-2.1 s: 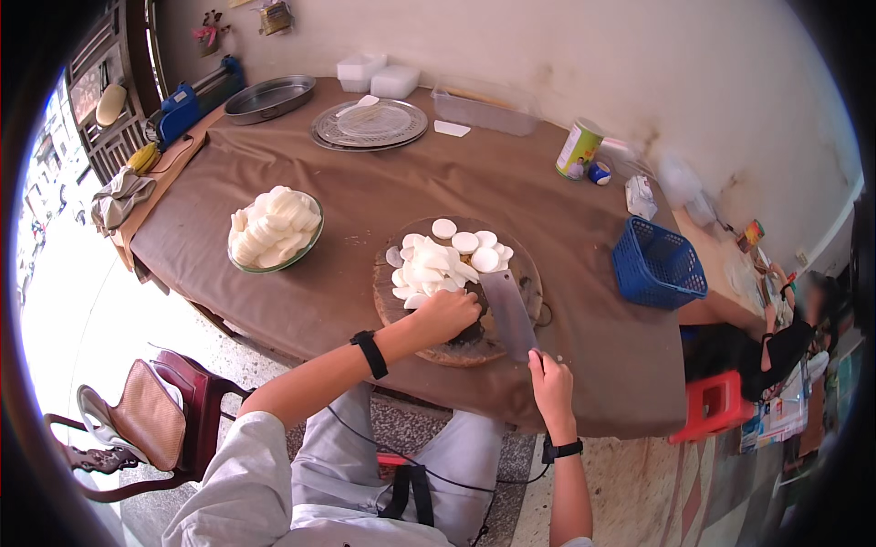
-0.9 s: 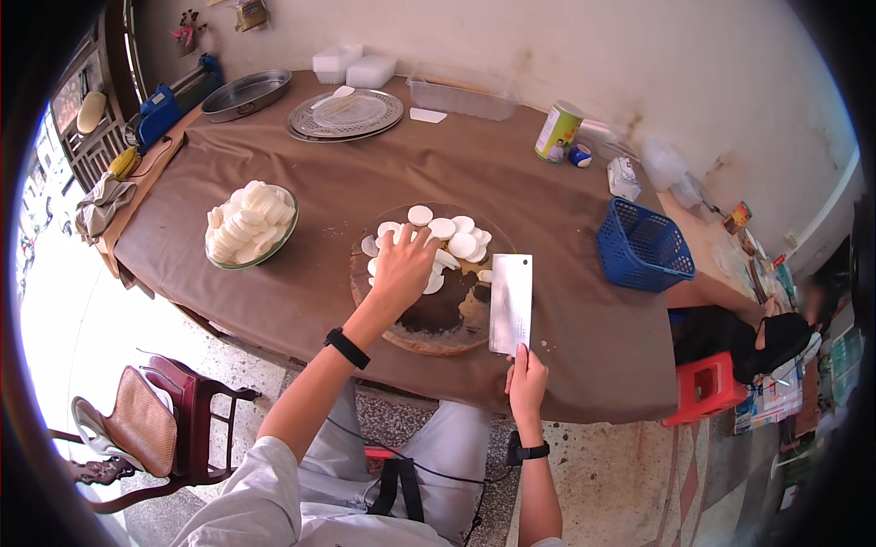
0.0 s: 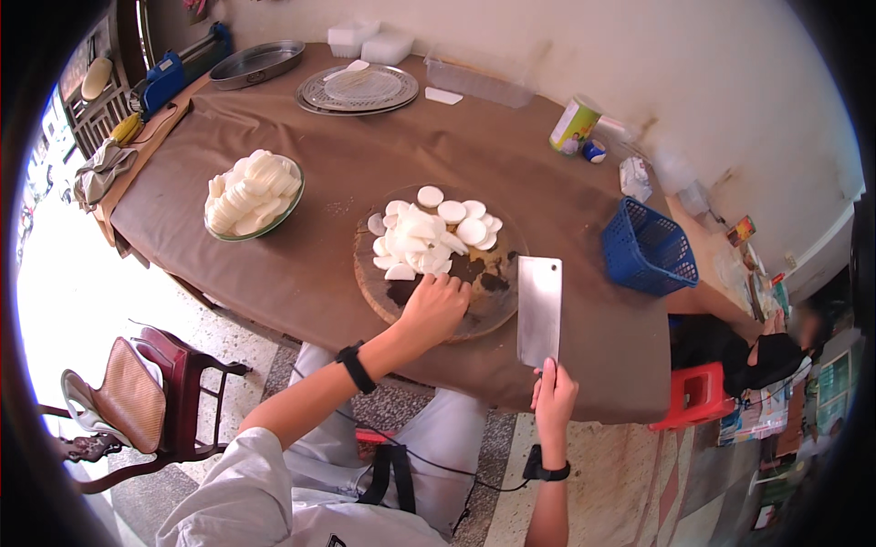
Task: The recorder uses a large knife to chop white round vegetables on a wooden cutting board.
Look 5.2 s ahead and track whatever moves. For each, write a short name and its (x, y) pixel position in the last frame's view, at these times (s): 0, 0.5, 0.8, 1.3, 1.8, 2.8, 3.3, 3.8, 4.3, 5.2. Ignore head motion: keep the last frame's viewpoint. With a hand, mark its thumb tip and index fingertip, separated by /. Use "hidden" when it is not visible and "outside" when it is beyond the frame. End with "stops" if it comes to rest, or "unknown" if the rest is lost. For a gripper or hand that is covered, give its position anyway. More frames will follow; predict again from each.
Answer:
steel cleaver: (539, 310) (477, 304) (478, 306) (471, 308) (481, 298) (523, 285) (527, 283) (531, 286) (528, 286) (517, 289)
small white radish piece: (489, 264) (489, 264) (454, 307) (454, 307) (454, 305) hidden hidden hidden hidden hidden
left hand: (457, 309)/(456, 294) (427, 351)/(425, 341) (440, 347)/(445, 324) (442, 347)/(449, 323) (440, 344)/(450, 323) (452, 315)/(457, 298) (449, 315)/(452, 302) (430, 305)/(429, 300) (383, 227)/(384, 220) (465, 248)/(470, 220)
right hand: (549, 359)/(533, 376) (515, 324)/(538, 336) (519, 324)/(541, 334) (515, 322)/(541, 330) (516, 324)/(536, 335) (530, 330)/(524, 340) (531, 329)/(526, 340) (537, 329)/(529, 345) (533, 332)/(528, 344) (520, 335)/(516, 339)

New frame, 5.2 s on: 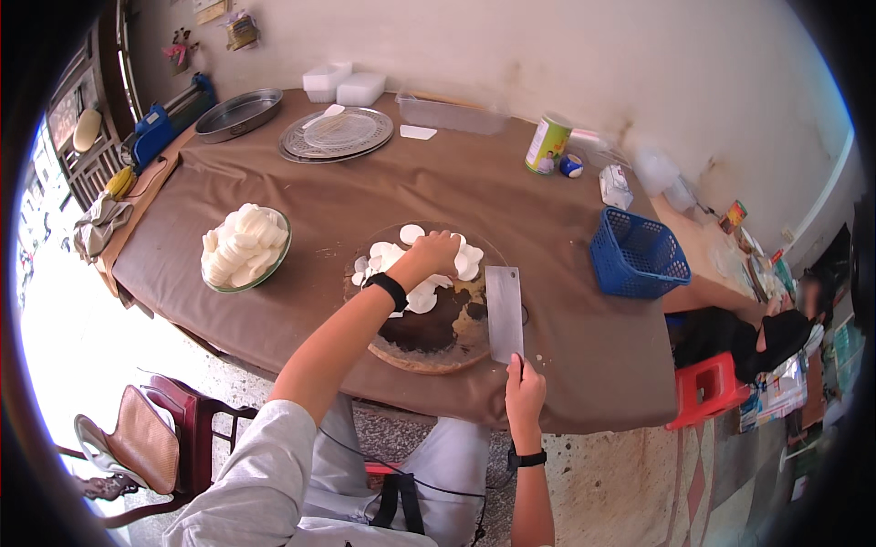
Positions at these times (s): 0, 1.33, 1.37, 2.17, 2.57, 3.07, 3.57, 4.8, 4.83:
steel cleaver: (505, 313) (500, 310) (498, 308) (455, 330) (452, 333) (450, 335) (445, 331) (483, 303) (483, 302)
left hand: (451, 279)/(454, 251) (439, 331)/(432, 293) (435, 337)/(427, 301) (445, 388)/(444, 360) (447, 384)/(446, 359) (448, 385)/(444, 361) (446, 382)/(443, 362) (429, 346)/(445, 319) (429, 345)/(443, 320)
right hand: (512, 358)/(510, 361) (513, 354)/(509, 364) (512, 353)/(510, 363) (497, 339)/(523, 344) (498, 337)/(524, 341) (496, 342)/(522, 345) (492, 343)/(518, 347) (510, 339)/(512, 340) (510, 339)/(512, 340)

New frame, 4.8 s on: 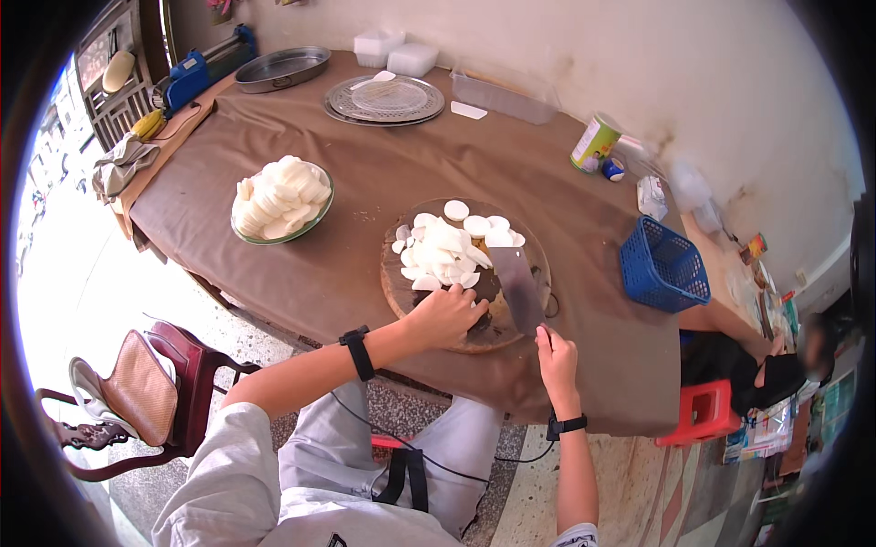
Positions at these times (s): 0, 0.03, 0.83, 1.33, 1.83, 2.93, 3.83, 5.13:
steel cleaver: (517, 290) (517, 289) (521, 287) (541, 288) (541, 292) (472, 310) (476, 318) (507, 282)
left hand: (459, 325)/(478, 300) (458, 324)/(477, 301) (445, 236)/(446, 217) (491, 253)/(491, 239) (486, 259)/(498, 238) (460, 371)/(466, 340) (466, 365)/(469, 337) (451, 332)/(466, 304)
right hand: (538, 329)/(539, 331) (538, 329)/(539, 331) (539, 328)/(538, 333) (547, 329)/(535, 346) (540, 334)/(528, 343) (517, 327)/(535, 336) (520, 329)/(548, 335) (525, 327)/(535, 309)

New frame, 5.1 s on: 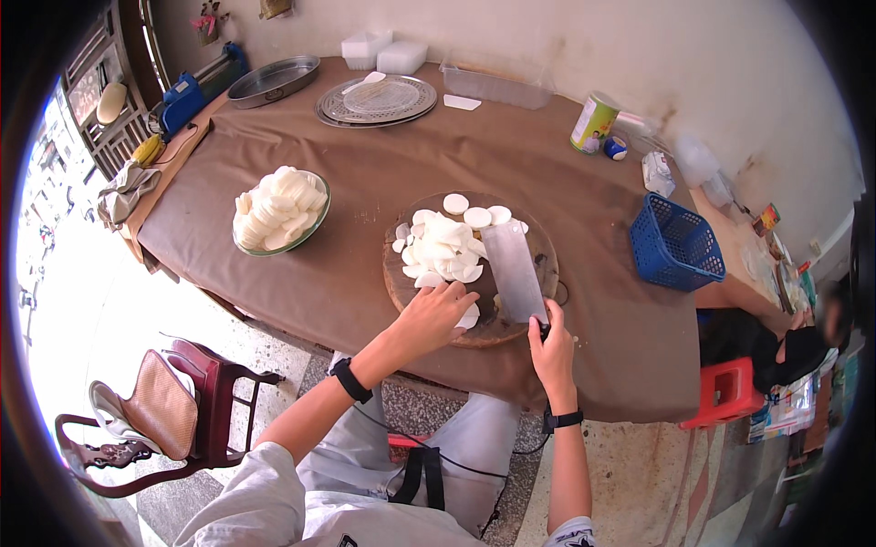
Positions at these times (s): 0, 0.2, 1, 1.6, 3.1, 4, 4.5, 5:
steel cleaver: (513, 272) (524, 270) (528, 273) (530, 273) (529, 276) (472, 308) (468, 307) (454, 300)
round white radish slice: hidden hidden hidden hidden (476, 278) (459, 308) stops
left hand: (460, 327)/(473, 297) (458, 325)/(472, 303) (425, 269)/(425, 240) (413, 211)/(411, 204) (470, 293)/(474, 258) (470, 366)/(476, 333) stops
right hand: (535, 317)/(544, 298) (530, 323)/(551, 290) (525, 329)/(550, 295) (526, 329)/(552, 296) (524, 323)/(544, 304) (542, 332)/(509, 310) (544, 331)/(504, 306) (531, 328)/(491, 304)

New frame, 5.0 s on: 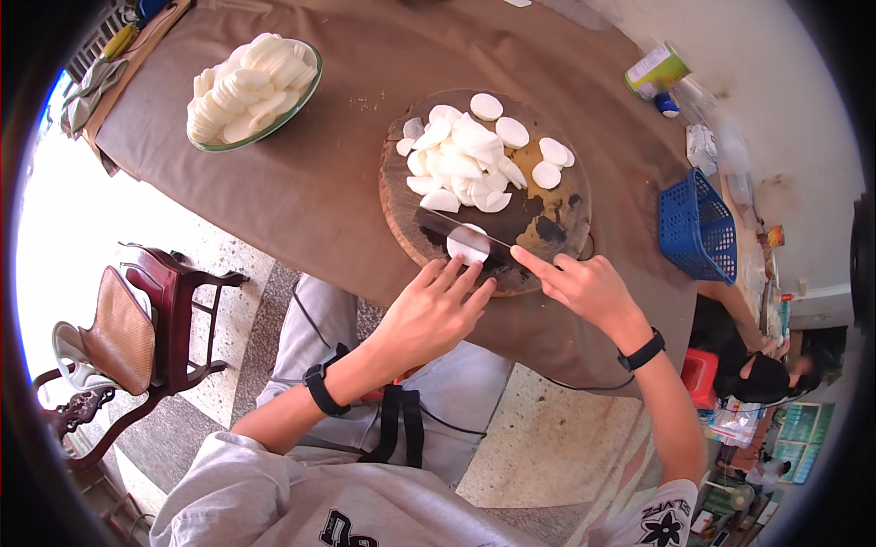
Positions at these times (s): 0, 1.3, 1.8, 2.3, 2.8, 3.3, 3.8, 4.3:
steel cleaver: (465, 230) (553, 216) (556, 216) (557, 217) (558, 215) (574, 221) (666, 214) hidden
round white radish slice: (546, 175) (546, 175) (546, 175) (546, 175) (546, 175) (546, 175) (531, 210) (515, 247)
left hand: (473, 311)/(485, 280) (460, 260)/(488, 227) (460, 250)/(474, 237) (463, 250)/(488, 239) (426, 193)/(439, 175) (504, 193)/(507, 162) (523, 170)/(521, 148) (510, 260)/(524, 232)
right hand: (548, 282)/(515, 248) (546, 278)/(571, 247) (545, 277)/(571, 246) (547, 276)/(576, 247) (546, 277)/(575, 247) (559, 282)/(586, 261) (673, 375)/(686, 318) outside/(625, 516)

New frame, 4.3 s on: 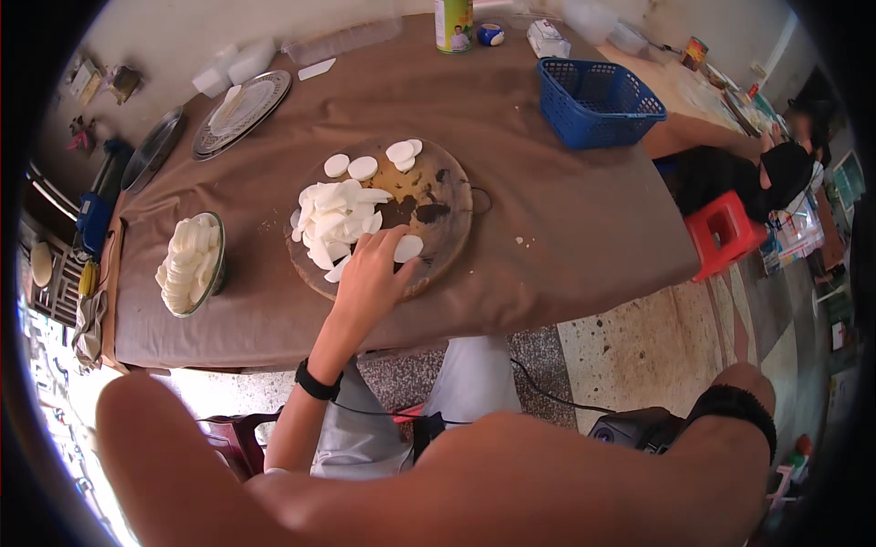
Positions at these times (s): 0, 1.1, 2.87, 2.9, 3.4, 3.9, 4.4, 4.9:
steel cleaver: hidden (424, 239) (441, 221) (440, 222) (456, 216) (469, 207) (522, 212) (465, 205)
round white radish slice: (408, 248) (386, 260) (383, 250) (384, 251) hidden hidden hidden hidden
round white radish slice: hidden hidden hidden hidden hidden hidden (401, 144) (418, 235)
left hand: (410, 260)/(404, 232) (400, 301)/(388, 274) (388, 283)/(385, 249) (391, 279)/(388, 243) (389, 270)/(384, 253) (405, 181)/(394, 168) (407, 156)/(401, 121) (425, 260)/(415, 236)
right hand: (436, 493)/(422, 427) (480, 242)/(500, 242) (486, 248)/(500, 253) (487, 248)/(500, 254) (493, 255)/(496, 263) (502, 253)/(493, 274) (546, 274)/(531, 295) (500, 259)/(503, 271)

